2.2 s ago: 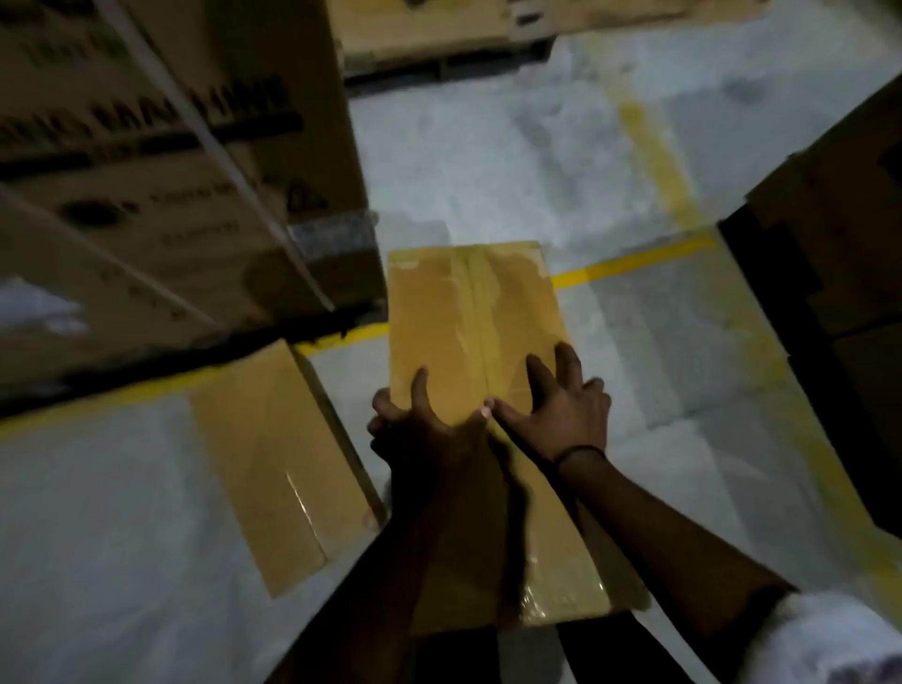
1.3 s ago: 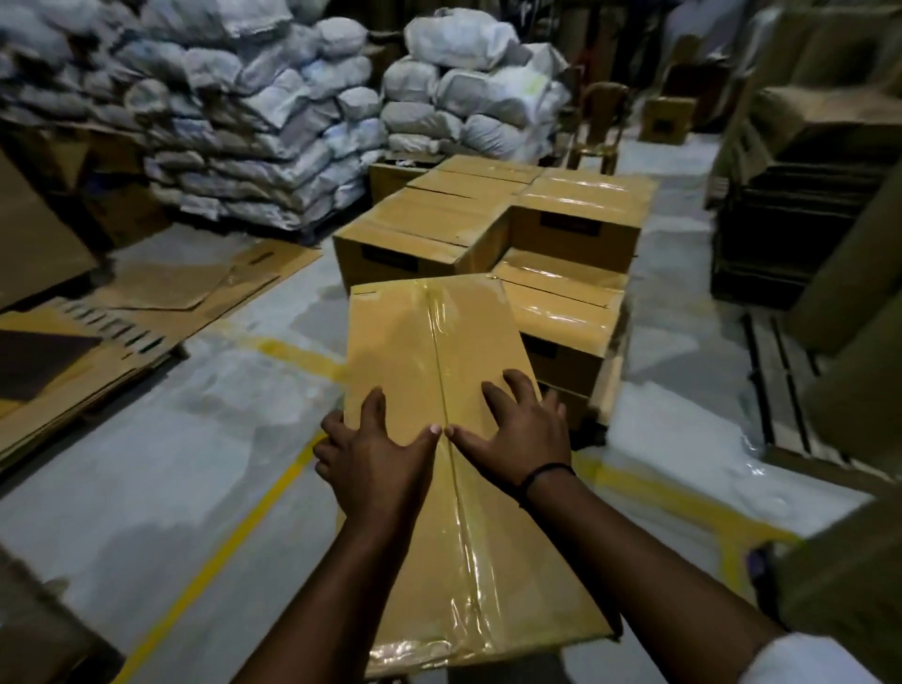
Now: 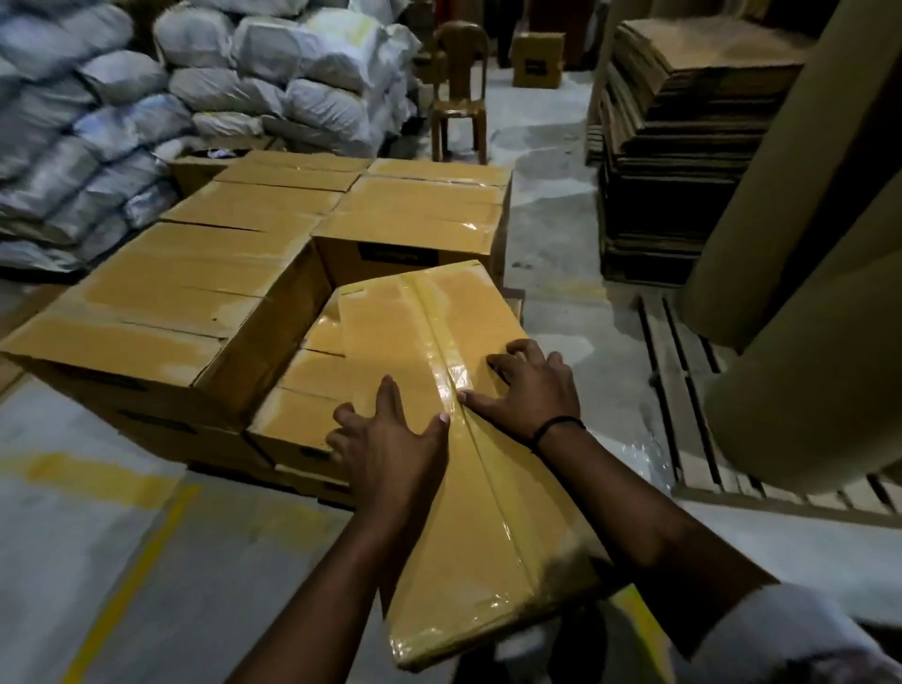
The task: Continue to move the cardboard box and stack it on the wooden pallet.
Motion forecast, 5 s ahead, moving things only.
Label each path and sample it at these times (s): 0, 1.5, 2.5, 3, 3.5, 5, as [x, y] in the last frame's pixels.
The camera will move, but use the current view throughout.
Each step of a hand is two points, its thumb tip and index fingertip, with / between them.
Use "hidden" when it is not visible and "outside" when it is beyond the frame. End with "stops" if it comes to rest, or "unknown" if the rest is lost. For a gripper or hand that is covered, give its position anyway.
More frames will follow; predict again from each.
cardboard box with yellowish tape: [465, 437] [398, 348] [364, 357] [359, 352] stops
left hand: [445, 412]/[384, 380] [415, 232]/[375, 247] [484, 275]/[430, 287] [495, 284]/[432, 287] [491, 285]/[428, 290] [488, 301]/[430, 297]
right hand: [460, 393]/[490, 361] [422, 234]/[410, 227] [480, 254]/[441, 242] [496, 260]/[451, 243] stops

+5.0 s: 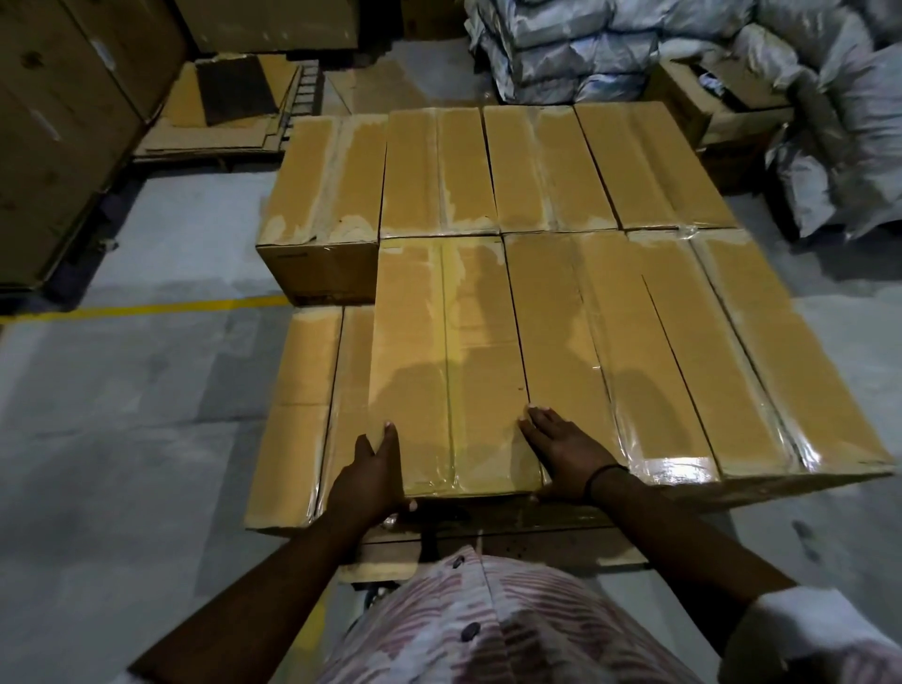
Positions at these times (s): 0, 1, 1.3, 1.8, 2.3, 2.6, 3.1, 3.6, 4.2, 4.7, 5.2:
left hand: [418, 511]/[388, 419] [422, 499]/[386, 421] [416, 498]/[384, 422] [399, 498]/[378, 437] [379, 525]/[369, 500] [359, 564]/[339, 549] [207, 638]/[195, 630] outside outside outside outside
right hand: [532, 494]/[522, 410] [495, 488]/[525, 419] [493, 488]/[525, 429] [490, 489]/[523, 437] [494, 502]/[495, 454] [439, 516]/[430, 467] [297, 560]/[282, 513] outside outside outside outside

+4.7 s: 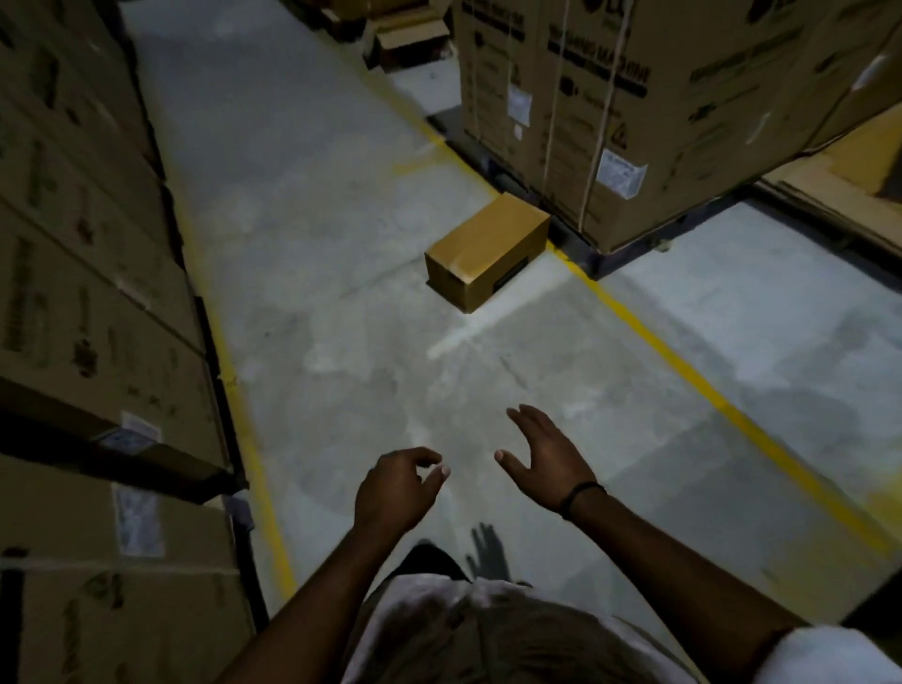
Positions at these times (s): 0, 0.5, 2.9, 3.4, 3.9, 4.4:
cardboard box with clear tape: [486, 251] [486, 251] [486, 212] [475, 114] [446, 142] [473, 248]
left hand: [449, 464]/[440, 457] [425, 264]/[423, 266] [474, 193]/[477, 190] [464, 71]/[480, 48] [438, 86]/[480, 50] [463, 181]/[538, 154]
right hand: [498, 448]/[512, 406] [463, 266]/[483, 248] [473, 177]/[502, 182] [461, 75]/[497, 80] [424, 86]/[462, 101] [448, 177]/[475, 216]

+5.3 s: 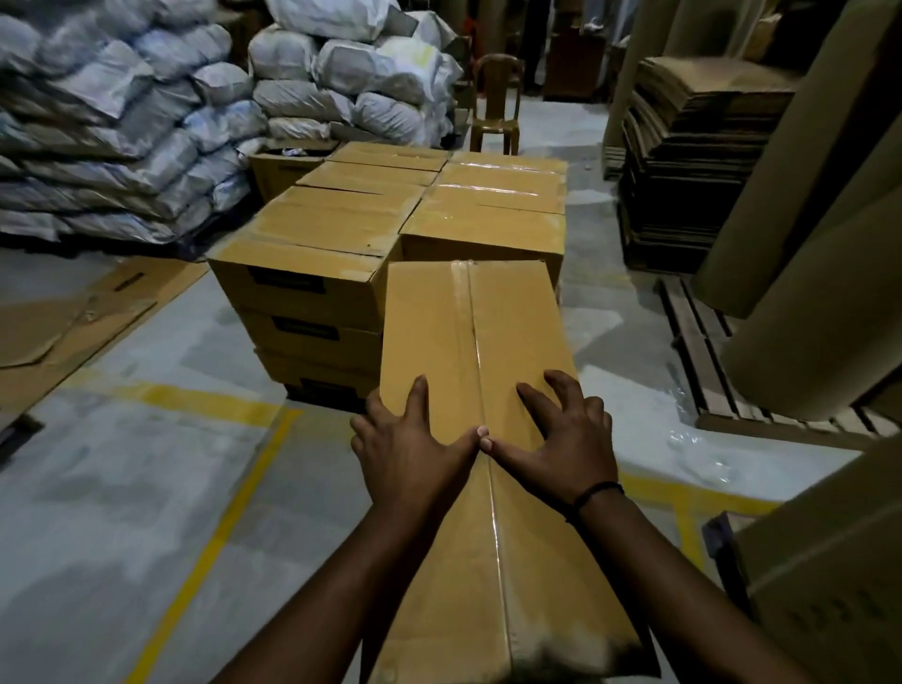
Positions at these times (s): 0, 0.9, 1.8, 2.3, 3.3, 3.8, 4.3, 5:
cardboard box with clear tape: [486, 451] [563, 302] [517, 277] [486, 281] [490, 270] stops
left hand: [480, 420]/[416, 374] [577, 268]/[522, 249] [537, 253]/[496, 251] [507, 254]/[480, 254] [576, 282]/[528, 276] stops
right hand: [486, 437]/[522, 386] [571, 258]/[575, 229] [522, 241]/[509, 224] [500, 244]/[483, 236] [574, 259]/[533, 244] stops

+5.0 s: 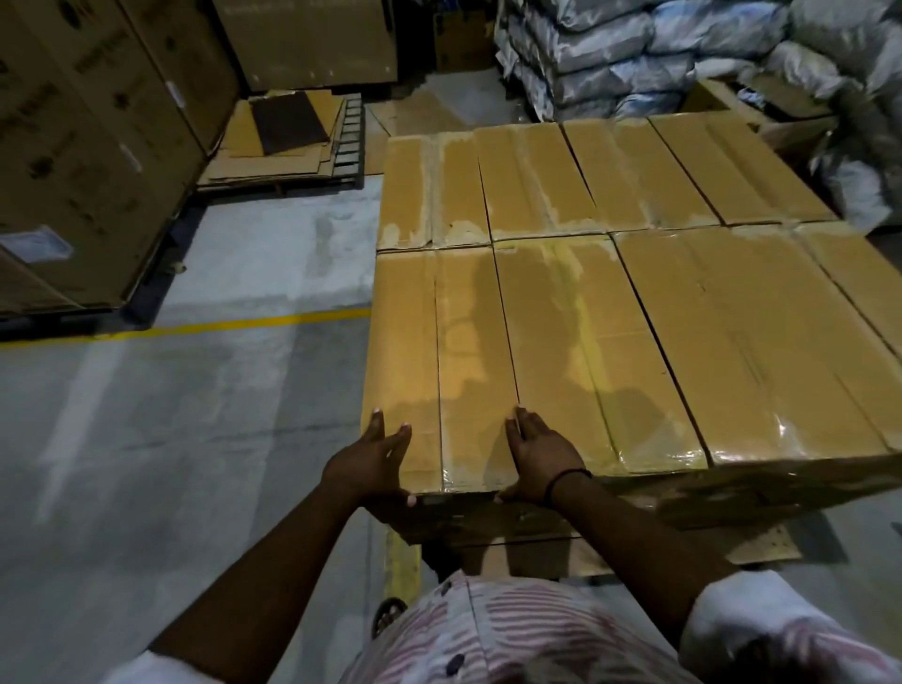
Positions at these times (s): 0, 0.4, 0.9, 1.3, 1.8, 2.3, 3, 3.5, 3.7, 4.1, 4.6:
cardboard box with clear tape: [440, 364] [440, 363] [439, 357] [443, 358] [447, 339] [447, 339] [447, 339] [447, 339] [447, 339] [447, 339] [443, 360]
left hand: [417, 502]/[405, 416] [416, 500]/[408, 414] [420, 499]/[406, 415] [419, 500]/[405, 416] [530, 498]/[522, 427] [663, 494]/[710, 447] [668, 475]/[721, 435] [664, 461]/[723, 433] [669, 460]/[721, 435] [662, 458]/[704, 433] [406, 503]/[402, 456]
right hand: [496, 495]/[511, 407] [496, 491]/[510, 407] [507, 495]/[510, 410] [534, 462]/[509, 409] [556, 470]/[574, 429] [696, 542]/[713, 544] [690, 486]/[659, 469] [681, 522]/[701, 497] [712, 490]/[685, 478] [728, 455]/[722, 471] [516, 485]/[522, 445]

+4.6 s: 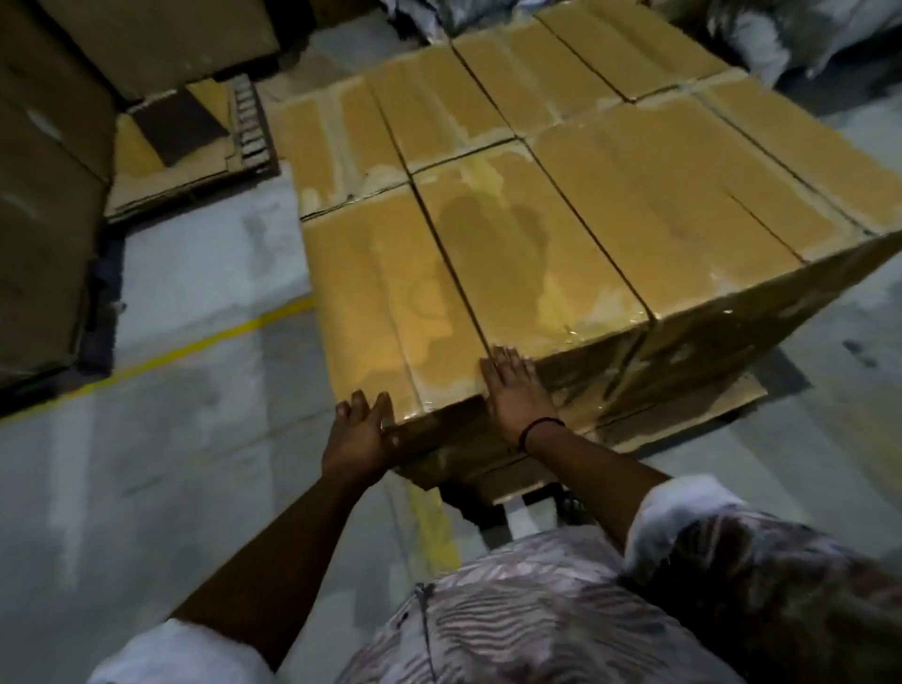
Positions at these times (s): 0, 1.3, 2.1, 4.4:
cardboard box with clear tape: [395, 303] [379, 308] [336, 273] hidden
left hand: [394, 437]/[380, 399] [321, 381]/[340, 358] [196, 311]/[211, 296] [328, 63]/[333, 75]
right hand: [488, 391]/[486, 355] [362, 356]/[375, 318] [239, 281]/[264, 256] [341, 67]/[364, 64]

